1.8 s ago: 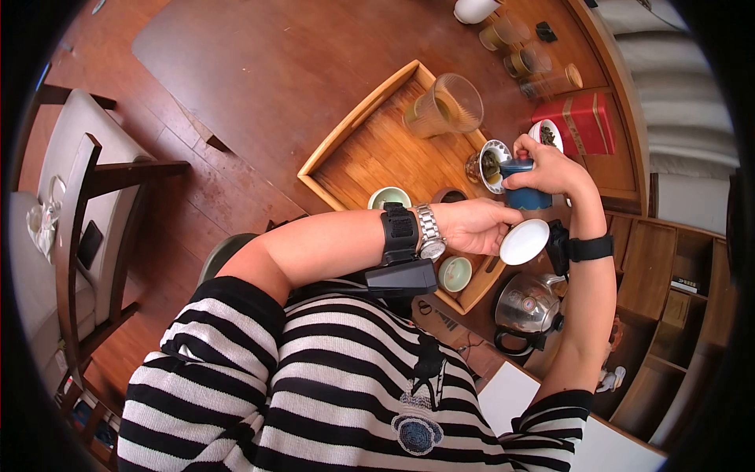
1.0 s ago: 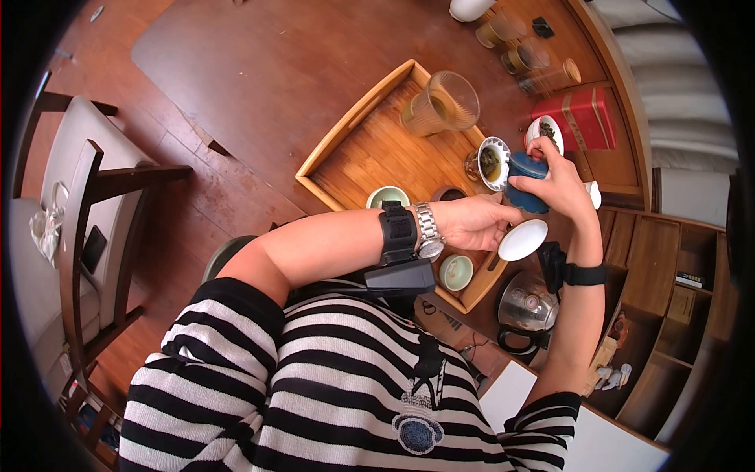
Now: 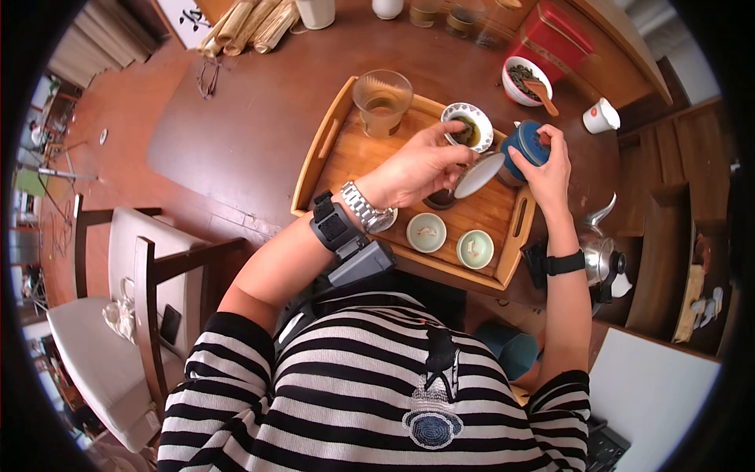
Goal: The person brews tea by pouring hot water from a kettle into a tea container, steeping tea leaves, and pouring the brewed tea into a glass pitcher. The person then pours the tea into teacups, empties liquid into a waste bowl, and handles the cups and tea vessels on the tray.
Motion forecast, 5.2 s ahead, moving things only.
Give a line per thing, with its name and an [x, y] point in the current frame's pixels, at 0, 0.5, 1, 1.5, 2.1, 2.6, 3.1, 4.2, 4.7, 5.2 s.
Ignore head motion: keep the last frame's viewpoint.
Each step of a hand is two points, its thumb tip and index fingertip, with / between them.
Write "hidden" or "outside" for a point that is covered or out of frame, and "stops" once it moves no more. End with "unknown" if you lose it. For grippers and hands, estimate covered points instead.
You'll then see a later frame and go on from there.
patterned gaiwan lid with red knob: [479, 175] [496, 139] [495, 127] [478, 131] [478, 131] [463, 125] [463, 125] [461, 125] [462, 126] [442, 93]
patterned gaiwan bowl: [466, 127] [466, 127] [466, 127] [466, 127] [466, 127] [466, 127] [466, 127] [464, 130] [465, 130] [451, 101]
left hand: [468, 152]/[466, 130] [484, 112]/[496, 121] [487, 103]/[491, 109] [479, 120]/[476, 77] [477, 129]/[475, 72] [338, 137]/[313, 102] [334, 158]/[309, 124] stops
right hand: [514, 149]/[540, 129] [512, 163]/[541, 140] [507, 188]/[556, 165] [496, 215]/[538, 192] [497, 217]/[532, 194] [491, 164]/[500, 142] [470, 120]/[473, 109] [444, 142]/[479, 119] [450, 142]/[476, 120] [433, 113]/[460, 81]

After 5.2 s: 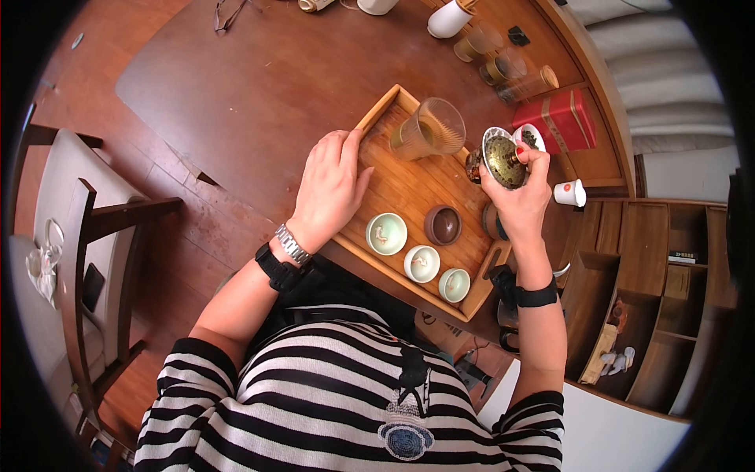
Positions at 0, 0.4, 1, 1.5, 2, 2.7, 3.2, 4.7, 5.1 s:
patterned gaiwan lid with red knob: [507, 160] [494, 146] [482, 140] [480, 133] [490, 132] [492, 134] [485, 125] [462, 127] [460, 125]
patterned gaiwan bowl: [495, 160] [485, 147] [474, 142] [474, 137] [481, 135] [478, 142] [477, 133] [457, 133] [455, 131]
right hand: [484, 168]/[521, 155] [477, 161]/[507, 137] [475, 160]/[495, 128] [476, 152]/[493, 120] [477, 149]/[505, 120] [473, 141]/[499, 105] [474, 140]/[499, 84] [470, 141]/[462, 91] [470, 139]/[457, 91]

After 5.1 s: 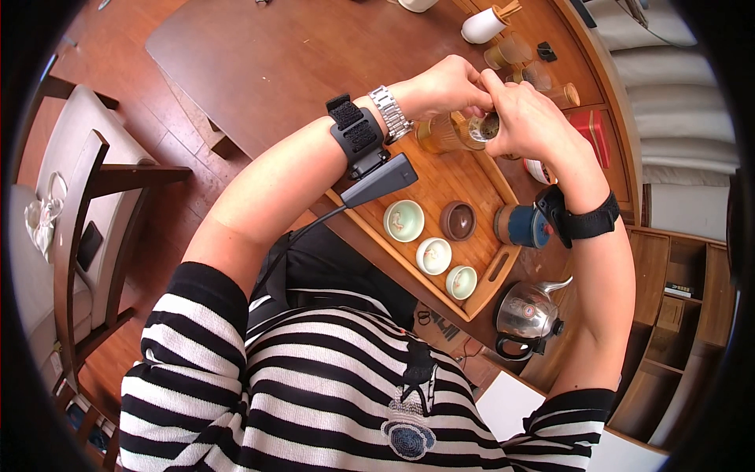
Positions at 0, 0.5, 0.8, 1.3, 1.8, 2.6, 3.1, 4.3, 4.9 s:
patterned gaiwan lid with red knob: [490, 124] [513, 142] [530, 158] [509, 176] [502, 182] [505, 187] stops
patterned gaiwan bowl: [484, 130] [505, 145] [517, 163] [504, 172] [498, 177] [501, 185] stops
dark brown clay cup: [458, 219] [458, 219] [458, 219] [458, 219] [458, 219] [458, 219] [457, 217] [498, 253] [497, 258]
left hand: [491, 104]/[490, 105] [524, 129]/[511, 121] [542, 148]/[526, 132] [453, 100]/[452, 70] [458, 158]/[466, 115] [451, 156]/[466, 120] [444, 169]/[458, 128] [439, 173]/[453, 130] [437, 172]/[449, 125]
right hand: [497, 139]/[491, 92] [508, 158]/[520, 117] [511, 167]/[540, 147] [495, 180]/[523, 175] [486, 187]/[515, 179] [453, 262]/[482, 250] [444, 228]/[473, 214] [490, 251]/[510, 247] [424, 265]/[456, 239]

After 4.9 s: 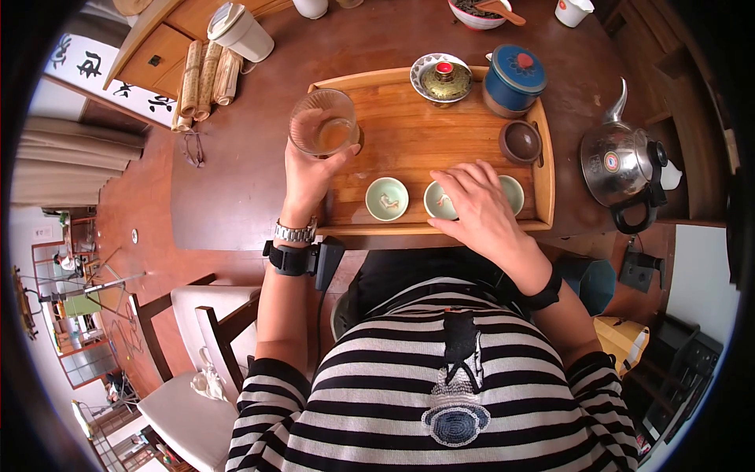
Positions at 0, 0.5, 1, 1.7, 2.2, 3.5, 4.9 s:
ribbed glass pitcher: [326, 125] [322, 125] [324, 127] [353, 142] [362, 158] [375, 161] [430, 169]
pale green teacup: [387, 198] [383, 200] [405, 174] stops
pale green teacup: [442, 199] [455, 183] stops
left hand: [355, 148]/[323, 112] [354, 148]/[322, 113] [355, 151]/[326, 115] [359, 167]/[337, 117] [350, 177]/[346, 129] [360, 185]/[358, 131] [403, 187]/[421, 137]
right hand: [438, 219]/[440, 173] [385, 226]/[376, 181] [448, 204]/[453, 146] [507, 185]/[525, 169] [509, 186]/[523, 172] [511, 185]/[525, 172] [516, 187]/[530, 175]

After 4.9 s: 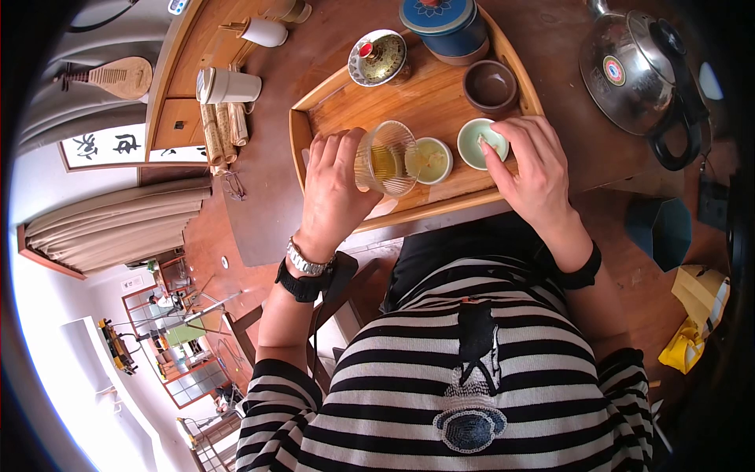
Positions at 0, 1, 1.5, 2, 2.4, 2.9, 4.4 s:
ribbed glass pitcher: [385, 159] [419, 140] [443, 138] [453, 141] [472, 147] [348, 118] [309, 117]
left hand: [374, 182]/[364, 132] [406, 168]/[397, 107] [424, 166]/[431, 105] [426, 161]/[449, 106] [430, 148]/[463, 114] [377, 143]/[345, 102] [322, 172]/[295, 172]
right hand: [491, 146]/[499, 127] [519, 138]/[532, 130] [522, 138]/[535, 131] unknown

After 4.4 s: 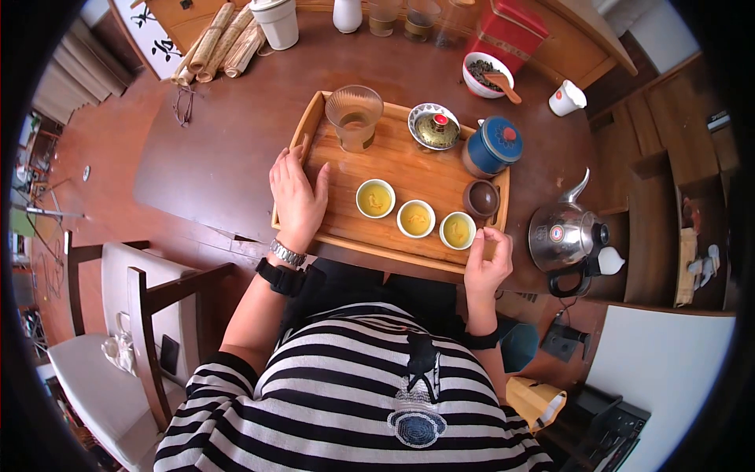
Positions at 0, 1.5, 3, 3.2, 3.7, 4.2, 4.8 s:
blue teapot lid with red knob: [503, 138] [448, 175] [427, 179] stops
pale green teacup: [458, 230] [458, 230] [458, 230] [457, 231] [446, 221] [429, 222] [461, 234]
right hand: [480, 233]/[486, 231] [452, 164]/[460, 165] [439, 247]/[476, 217] [439, 242]/[475, 215] [434, 234]/[463, 200] [434, 239]/[427, 200] [444, 244]/[474, 213]

